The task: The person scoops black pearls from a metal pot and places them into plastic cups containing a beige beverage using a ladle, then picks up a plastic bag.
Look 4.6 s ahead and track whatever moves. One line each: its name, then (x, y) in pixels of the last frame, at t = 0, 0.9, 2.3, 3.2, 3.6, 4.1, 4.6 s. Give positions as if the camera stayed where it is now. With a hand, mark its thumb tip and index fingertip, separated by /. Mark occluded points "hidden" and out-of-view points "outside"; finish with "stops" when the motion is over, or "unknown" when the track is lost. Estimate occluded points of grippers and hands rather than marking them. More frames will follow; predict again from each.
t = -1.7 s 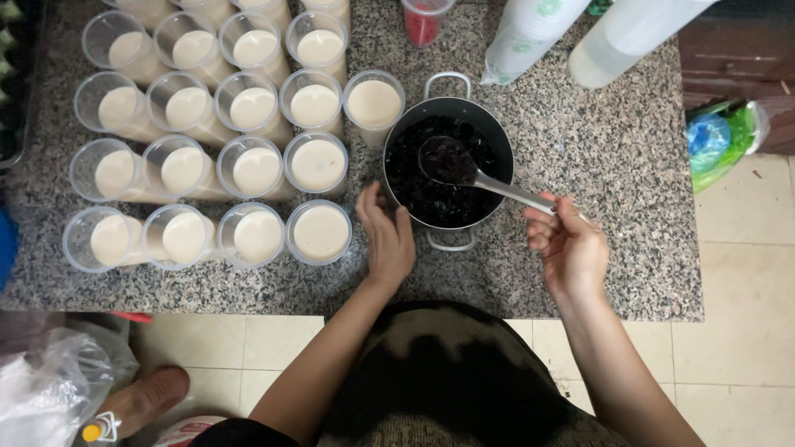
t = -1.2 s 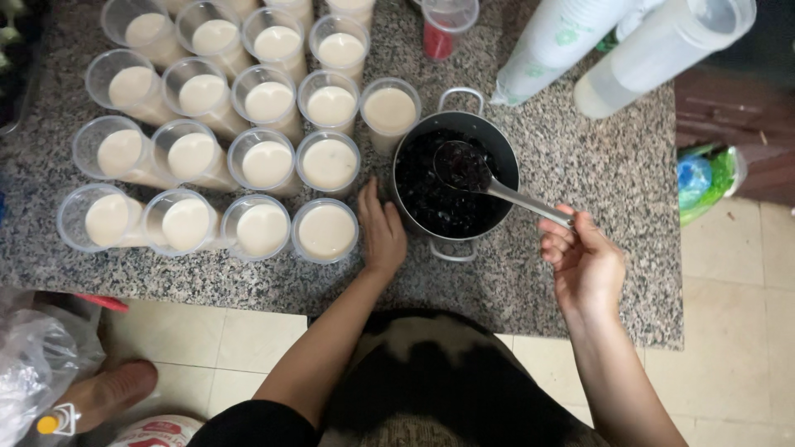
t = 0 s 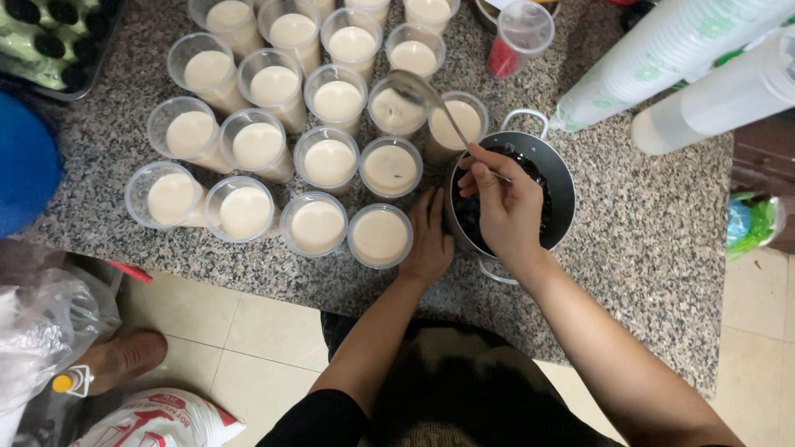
metal ladle spoon: (450, 119) (515, 229) (543, 206) (546, 207) (525, 132) (467, 48) (506, 73)
right hand: (480, 164)/(471, 144) (569, 244)/(547, 239) (634, 246)/(601, 237) (634, 245)/(604, 235) (624, 161)/(592, 154) (520, 58)/(502, 58) (575, 96)/(549, 89)

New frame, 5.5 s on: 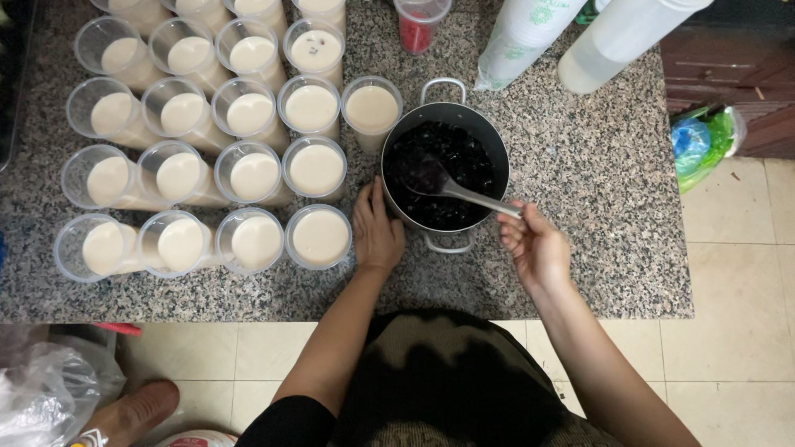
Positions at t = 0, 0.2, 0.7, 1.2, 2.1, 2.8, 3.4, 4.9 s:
metal pot with two handles: (445, 166) (445, 166) (445, 166) (445, 166) (445, 166) (454, 164) (475, 204) (229, 374)
metal ladle spoon: (460, 191) (477, 183) (502, 168) (486, 90) outside (532, 182) (544, 216) (294, 306)
left hand: (394, 220)/(375, 178) (394, 221)/(374, 177) (395, 219)/(376, 176) (397, 221)/(377, 180) (396, 214)/(380, 171) (431, 219)/(425, 221) (468, 259)/(475, 252) (299, 390)/(309, 372)
right hand: (532, 205)/(507, 204) (552, 200)/(526, 200) (592, 186)/(563, 182) (591, 101)/(562, 101) outside (591, 205)/(567, 203) (583, 237)/(566, 221) (356, 251)/(337, 264)

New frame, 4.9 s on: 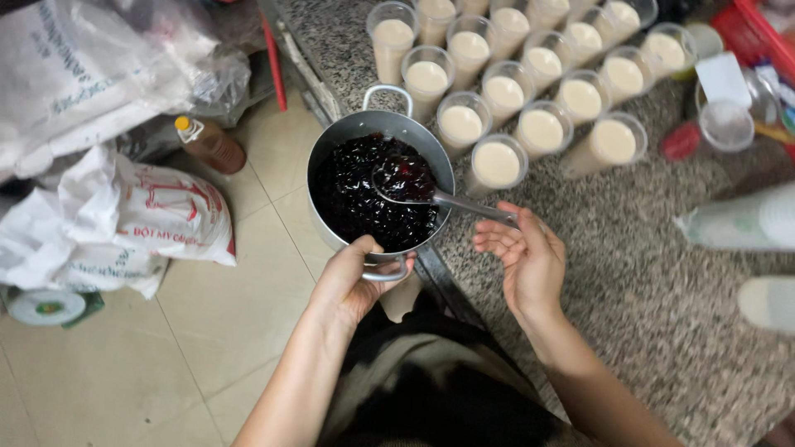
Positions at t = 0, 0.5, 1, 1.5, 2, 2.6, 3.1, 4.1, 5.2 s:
metal pot with two handles: (380, 184) (381, 176) (371, 173) (364, 167) (347, 159) (331, 146) (330, 138) (316, 140) (309, 130)
metal ladle spoon: (445, 200) (450, 183) (508, 154) (503, 134) (402, 172) (385, 178) (411, 159) (428, 123) (375, 154)
left hand: (380, 251)/(391, 251) (383, 242)/(398, 239) (376, 232)/(388, 231) (369, 226)/(380, 226) (349, 220)/(333, 216) (327, 205)/(310, 201) (326, 197)/(322, 192) (316, 197)/(324, 191) (308, 187)/(316, 183)
right hand: (529, 212)/(500, 208) (536, 194)/(508, 189) (580, 172)/(552, 165) (531, 192)/(524, 175) (438, 193)/(426, 184) (456, 192)/(433, 189) (487, 181)/(462, 174) (465, 175)/(456, 161) (440, 161)/(417, 159)

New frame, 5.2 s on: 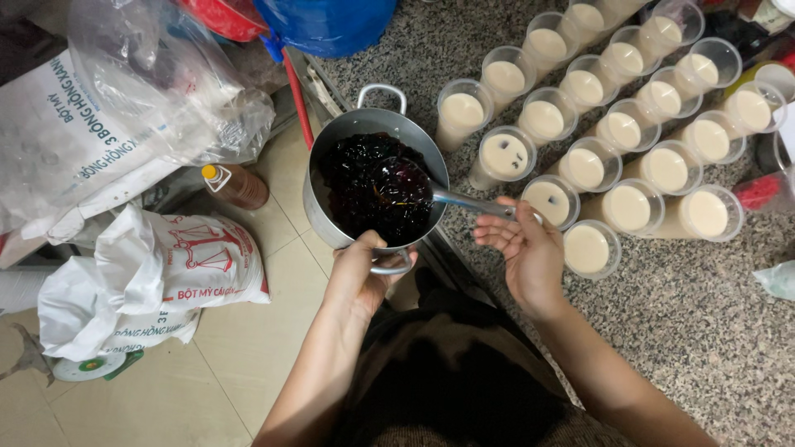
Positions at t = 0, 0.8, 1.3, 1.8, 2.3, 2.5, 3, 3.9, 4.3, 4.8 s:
metal pot with two handles: (378, 181) (378, 165) (373, 167) (385, 150) (404, 120) (410, 92) (398, 18) (426, 6) outside outside
metal ladle spoon: (451, 200) (517, 131) (518, 129) (449, 179) (458, 149) (497, 120) (521, 95) (473, 41) (432, 53) (459, 55)
left hand: (382, 242)/(382, 232) (384, 221)/(387, 215) (378, 221)/(378, 214) (379, 214)/(363, 203) (381, 187)/(389, 168) (382, 161)/(396, 152) (364, 75)/(381, 85) (374, 52)/(388, 64) (370, 42)/(387, 53) (372, 38)/(388, 47)
right hand: (529, 204)/(498, 201) (583, 150)/(558, 143) (555, 174)/(544, 161) (491, 186)/(472, 184) (553, 173)/(521, 168) (597, 158)/(562, 148) (589, 157)/(569, 142) (468, 110)/(470, 97) (476, 107)/(462, 97) (506, 125)/(489, 110)

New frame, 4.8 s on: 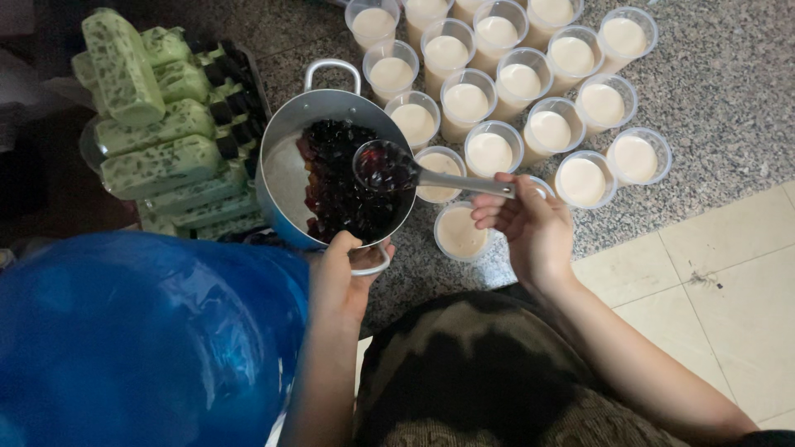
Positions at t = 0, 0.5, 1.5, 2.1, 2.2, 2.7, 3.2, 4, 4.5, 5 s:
metal pot with two handles: (337, 170) (331, 176) (352, 165) (352, 159) (352, 158) (331, 166) (318, 174) (343, 162) (332, 162) (337, 156)
metal ladle spoon: (431, 179) (538, 151) (421, 192) (434, 178) (438, 176) (535, 150) (587, 141) (414, 168) (410, 182) (416, 173)
left hand: (358, 240)/(360, 225) (355, 243)/(365, 234) (368, 240)/(362, 222) (369, 233)/(374, 220) (369, 232)/(376, 220) (353, 238)/(363, 226) (342, 244)/(338, 224) (362, 238)/(330, 222) (355, 232)/(347, 219) (361, 231)/(366, 223)
right hand: (529, 178)/(498, 181) (628, 176)/(597, 168) (484, 196)/(461, 195) (530, 183)/(498, 182) (536, 183)/(506, 182) (640, 184)/(606, 173) (629, 178)/(611, 168) (453, 202)/(442, 190) (497, 185)/(467, 185) (501, 180)/(472, 179)

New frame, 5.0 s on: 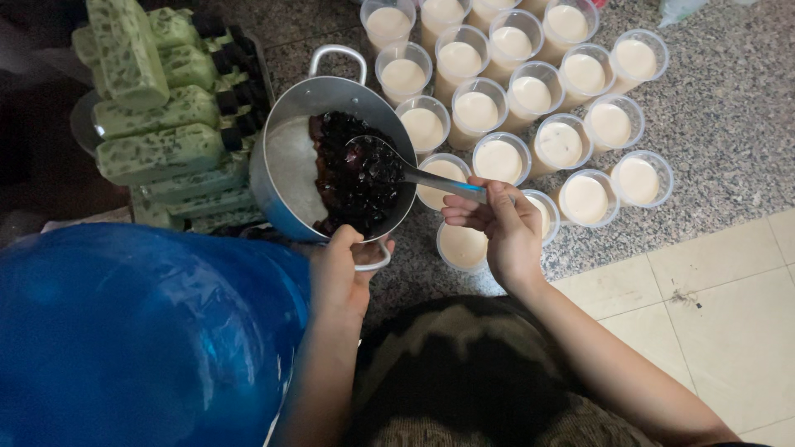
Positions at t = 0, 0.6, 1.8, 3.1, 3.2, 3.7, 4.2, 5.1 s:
metal ladle spoon: (416, 176) (428, 166) (408, 185) (422, 169) (427, 166) (519, 138) (510, 140) (410, 189)
left hand: (359, 234)/(364, 227) (358, 235)/(365, 226) (362, 234)/(319, 236) (359, 230)/(339, 217) (358, 229)/(346, 216) (357, 228)/(348, 218) (357, 231)/(323, 229) (359, 233)/(313, 221)
right hand: (501, 184)/(472, 183) (526, 178)/(495, 176) (467, 195)/(446, 194) (511, 178)/(485, 173) (519, 177)/(492, 172) (599, 165)/(571, 156) (555, 196)/(541, 181) (500, 190)/(473, 189)

